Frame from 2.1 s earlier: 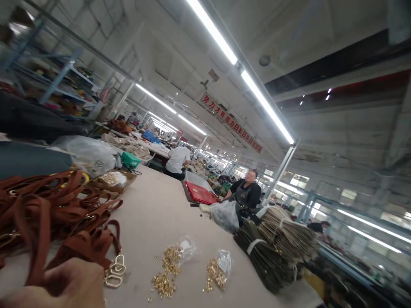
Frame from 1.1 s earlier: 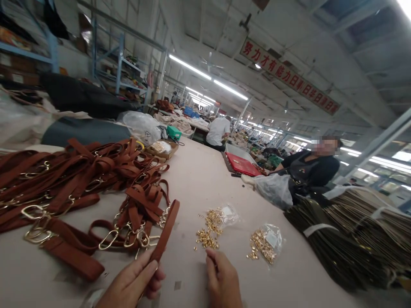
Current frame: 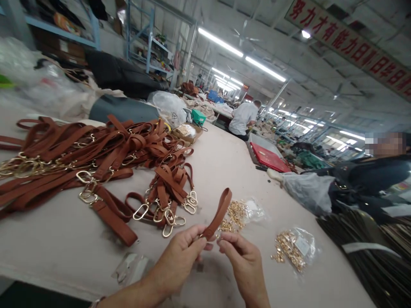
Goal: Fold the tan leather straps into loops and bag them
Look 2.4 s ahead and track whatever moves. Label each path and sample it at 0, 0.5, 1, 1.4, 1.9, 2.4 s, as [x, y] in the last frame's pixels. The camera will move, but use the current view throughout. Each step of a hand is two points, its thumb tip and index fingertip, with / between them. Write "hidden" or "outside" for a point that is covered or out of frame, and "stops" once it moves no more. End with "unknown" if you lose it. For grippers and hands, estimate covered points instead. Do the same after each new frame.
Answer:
tan leather strap with gold clasp: [215, 221] [229, 240] [235, 268] [252, 270] [248, 254] [250, 261]
left hand: [210, 239]/[218, 230] [217, 265]/[228, 256] [212, 296]/[222, 277] [234, 286]/[243, 269] [230, 264]/[231, 252] [230, 272]/[234, 274]
right hand: [222, 240]/[219, 240] [216, 269]/[214, 267] [222, 299]/[228, 304] [250, 284]/[250, 285] [276, 255]/[270, 254] [236, 284]/[237, 280]

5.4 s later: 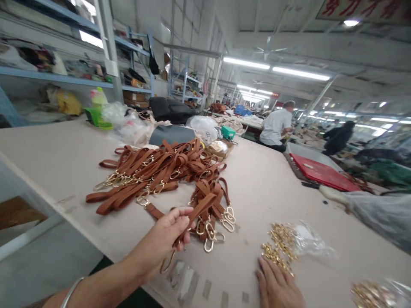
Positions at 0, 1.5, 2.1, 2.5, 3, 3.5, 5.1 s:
tan leather strap with gold clasp: [195, 214] outside [295, 301] [289, 290] [282, 279] outside hidden
tan leather strap with gold clasp: [155, 212] [155, 212] [155, 212] [155, 212] [155, 212] [155, 212] [170, 220]
left hand: [191, 218]/[194, 212] outside outside unknown

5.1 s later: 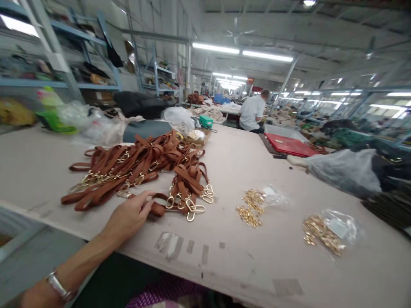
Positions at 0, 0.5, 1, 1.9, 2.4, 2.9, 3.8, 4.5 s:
tan leather strap with gold clasp: [155, 208] [148, 204] [142, 199] [222, 231] [240, 235] [246, 239] [262, 244] [265, 245]
left hand: [151, 201]/[155, 196] [137, 202]/[141, 201] [147, 196]/[157, 204] [216, 257]/[225, 231] [232, 268]/[241, 266] [230, 267]/[247, 264] [229, 266]/[249, 255] [242, 261]/[252, 270]

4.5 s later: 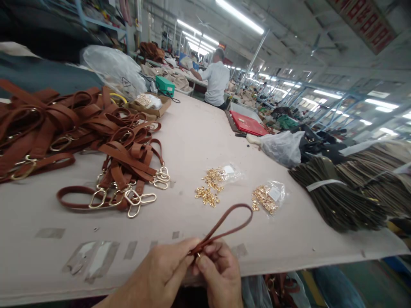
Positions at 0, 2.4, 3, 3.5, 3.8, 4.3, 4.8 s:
tan leather strap with gold clasp: [220, 229] hidden [205, 212] [207, 215] [206, 214] [220, 216] [252, 238]
right hand: [200, 259]/[204, 257] [255, 209]/[250, 205] [239, 215]/[241, 212] [195, 244]/[193, 240] [196, 243]/[193, 243] [199, 242]/[200, 235] [233, 263]/[222, 258]

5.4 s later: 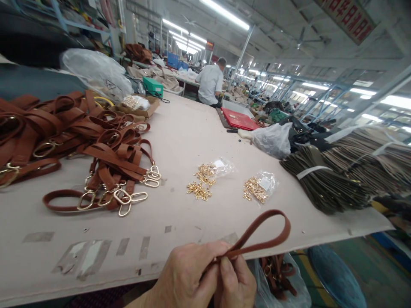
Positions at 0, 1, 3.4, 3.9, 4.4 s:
tan leather strap with gold clasp: [254, 237] [222, 216] hidden hidden hidden
left hand: [217, 263]/[236, 254] [186, 240]/[199, 237] unknown
right hand: [220, 256]/[214, 253] [202, 243]/[197, 239] unknown

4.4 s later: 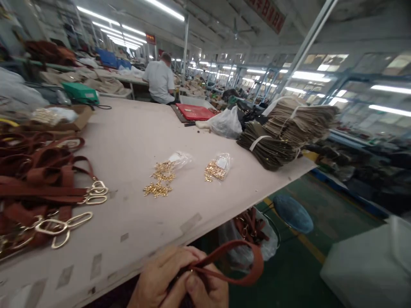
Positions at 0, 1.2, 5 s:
tan leather strap with gold clasp: hidden [192, 214] [200, 294]

